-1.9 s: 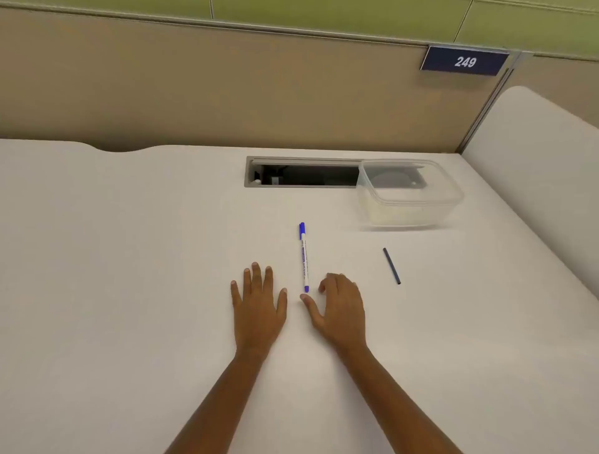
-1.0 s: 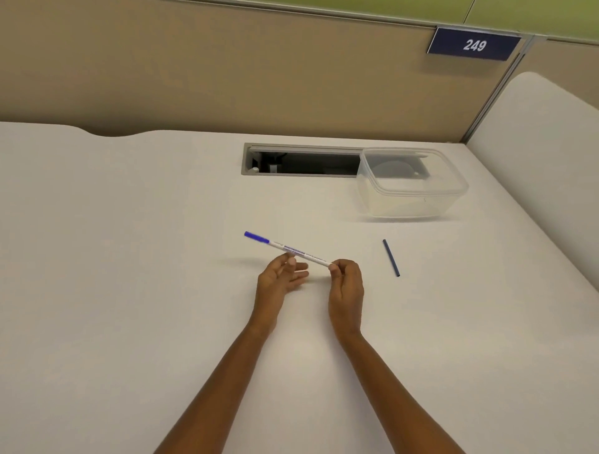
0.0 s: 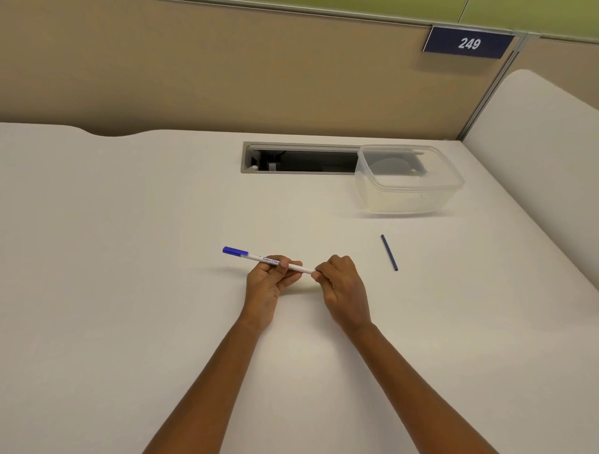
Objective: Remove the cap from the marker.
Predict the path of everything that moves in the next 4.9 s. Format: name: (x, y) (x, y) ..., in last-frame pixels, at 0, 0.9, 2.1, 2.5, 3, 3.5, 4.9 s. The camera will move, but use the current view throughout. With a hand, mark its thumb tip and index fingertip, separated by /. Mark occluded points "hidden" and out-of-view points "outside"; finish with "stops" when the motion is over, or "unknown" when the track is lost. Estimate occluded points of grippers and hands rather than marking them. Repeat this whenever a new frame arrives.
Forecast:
right hand: (318, 270)/(319, 278) (309, 266)/(307, 271) (314, 270)/(318, 269) (317, 267)/(318, 287) (314, 275)/(317, 273) (316, 266)/(317, 288) (320, 270)/(323, 287)

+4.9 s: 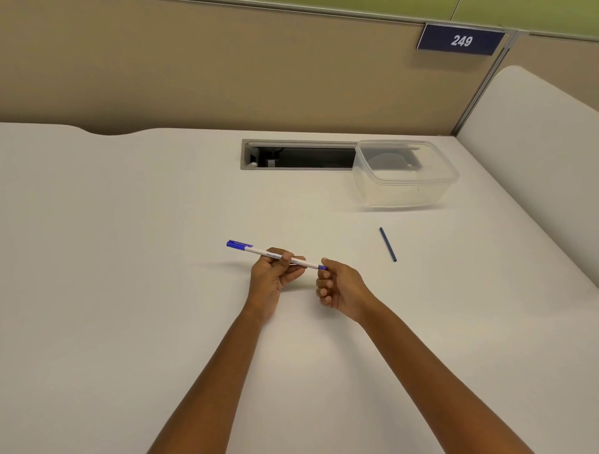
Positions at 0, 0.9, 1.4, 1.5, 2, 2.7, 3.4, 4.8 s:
short blue end plug: (322, 268) (320, 268) (321, 268) (322, 269) (324, 268) (324, 268) (327, 269) (350, 257)
right hand: (322, 261)/(326, 277) (321, 262)/(331, 278) (315, 270)/(321, 268) (317, 270)/(323, 271) (326, 255)/(325, 285) (333, 267)/(325, 279) (326, 271)/(326, 272) (362, 262)/(356, 273)

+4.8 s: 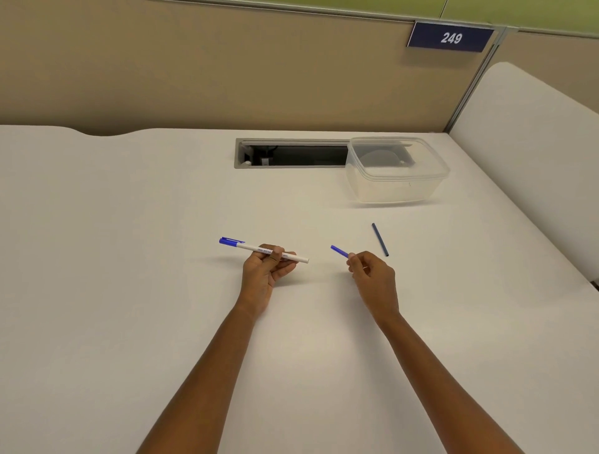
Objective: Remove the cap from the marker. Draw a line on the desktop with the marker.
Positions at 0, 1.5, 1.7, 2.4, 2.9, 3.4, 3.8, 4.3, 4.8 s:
white marker with blue cap: (264, 250) (295, 223) (307, 222) (315, 223) (315, 227) (324, 233) (330, 228) (338, 227) (328, 218)
left hand: (279, 248)/(281, 252) (308, 239)/(311, 237) (291, 238)/(291, 231) (272, 254)/(254, 232) stops
right hand: (354, 256)/(348, 268) (305, 258)/(298, 246) (309, 255)/(307, 248) (302, 231)/(300, 234) (308, 241)/(306, 245) (312, 244)/(310, 243) (315, 237)/(313, 236) (319, 245)/(316, 242) (320, 220)/(318, 219)

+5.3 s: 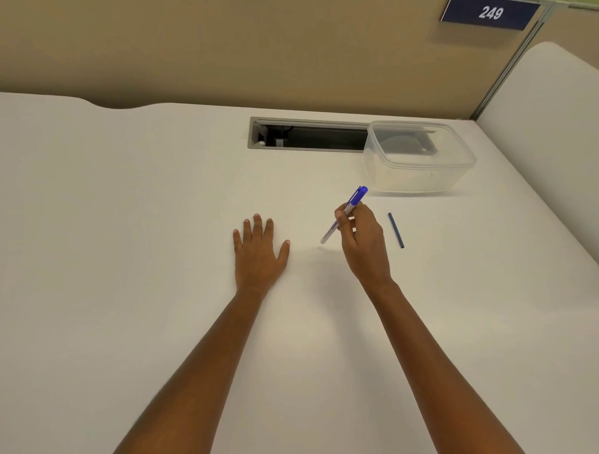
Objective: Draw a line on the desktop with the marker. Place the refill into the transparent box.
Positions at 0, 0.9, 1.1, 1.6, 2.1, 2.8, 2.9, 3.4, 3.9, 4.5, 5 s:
white marker with blue cap: (343, 215) (351, 214) (337, 222) (343, 221) (342, 226) (371, 179) (368, 176) (314, 223) (310, 237) stops
right hand: (341, 210)/(338, 210) (336, 224)/(331, 226) (330, 237)/(325, 238) (333, 238)/(328, 239) (331, 244)/(328, 242) (347, 200)/(346, 199) (347, 198)/(345, 196) (312, 248)/(315, 247) (314, 250)/(315, 251) (333, 261)/(333, 252) (341, 255)/(338, 254)

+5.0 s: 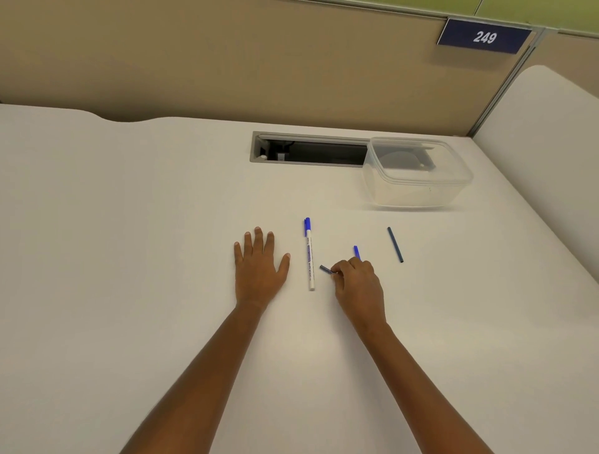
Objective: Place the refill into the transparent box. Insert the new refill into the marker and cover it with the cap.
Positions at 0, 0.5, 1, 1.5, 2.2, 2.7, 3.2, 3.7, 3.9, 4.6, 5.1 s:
white marker with blue cap: (310, 254) (310, 254) (310, 254) (310, 254) (310, 254) (310, 254) (310, 254) (310, 254) (310, 254) (288, 235) (283, 245)
thin dark blue refill: (330, 271) (339, 261) (350, 249) (392, 156) (400, 177) (399, 194) stops
left hand: (283, 253)/(267, 230) (284, 253)/(268, 230) (286, 244)/(272, 221) (286, 229)/(277, 208) (286, 227)/(278, 208) (285, 226)/(277, 207) (283, 228)/(276, 208) (282, 241)/(276, 220) (283, 249)/(276, 225) (303, 244)/(303, 242) (299, 241)/(304, 245)
right hand: (341, 269)/(338, 268) (347, 264)/(341, 261) (349, 256)/(348, 255) (398, 161)/(397, 160) (404, 181)/(402, 182) (419, 146)/(407, 147) (355, 215)/(346, 211) (298, 267)/(319, 252) (310, 271)/(319, 269) (316, 256)/(315, 257) (358, 243)/(354, 243)

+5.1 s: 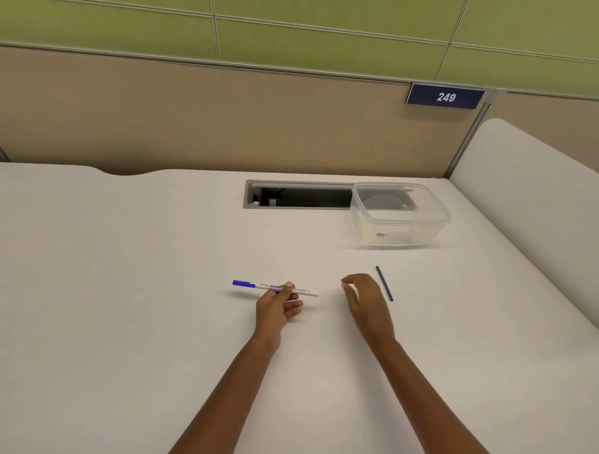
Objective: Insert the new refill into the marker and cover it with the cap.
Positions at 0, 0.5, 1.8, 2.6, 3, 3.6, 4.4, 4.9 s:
white marker with blue cap: (275, 288) (268, 292) (263, 295) (260, 296) (255, 287) (260, 286) (268, 298) (264, 297)
short blue end plug: (349, 298) (349, 298) (349, 298) (349, 298) (349, 298) (340, 283) (317, 276) (318, 282)
thin dark blue refill: (385, 284) (382, 283) (329, 268) hidden hidden hidden hidden hidden
left hand: (290, 284)/(295, 288) (283, 288)/(288, 286) (274, 286)/(279, 284) (272, 289)/(276, 286) (262, 277)/(267, 273) (266, 273)/(278, 272) (278, 284)/(286, 285) (280, 285)/(284, 291)
right hand: (347, 284)/(343, 284) (386, 289)/(390, 280) (320, 270)/(317, 266) (326, 291)/(318, 281) (347, 307)/(354, 300) (349, 291)/(346, 291) (329, 277)/(326, 273) (332, 279)/(325, 281)

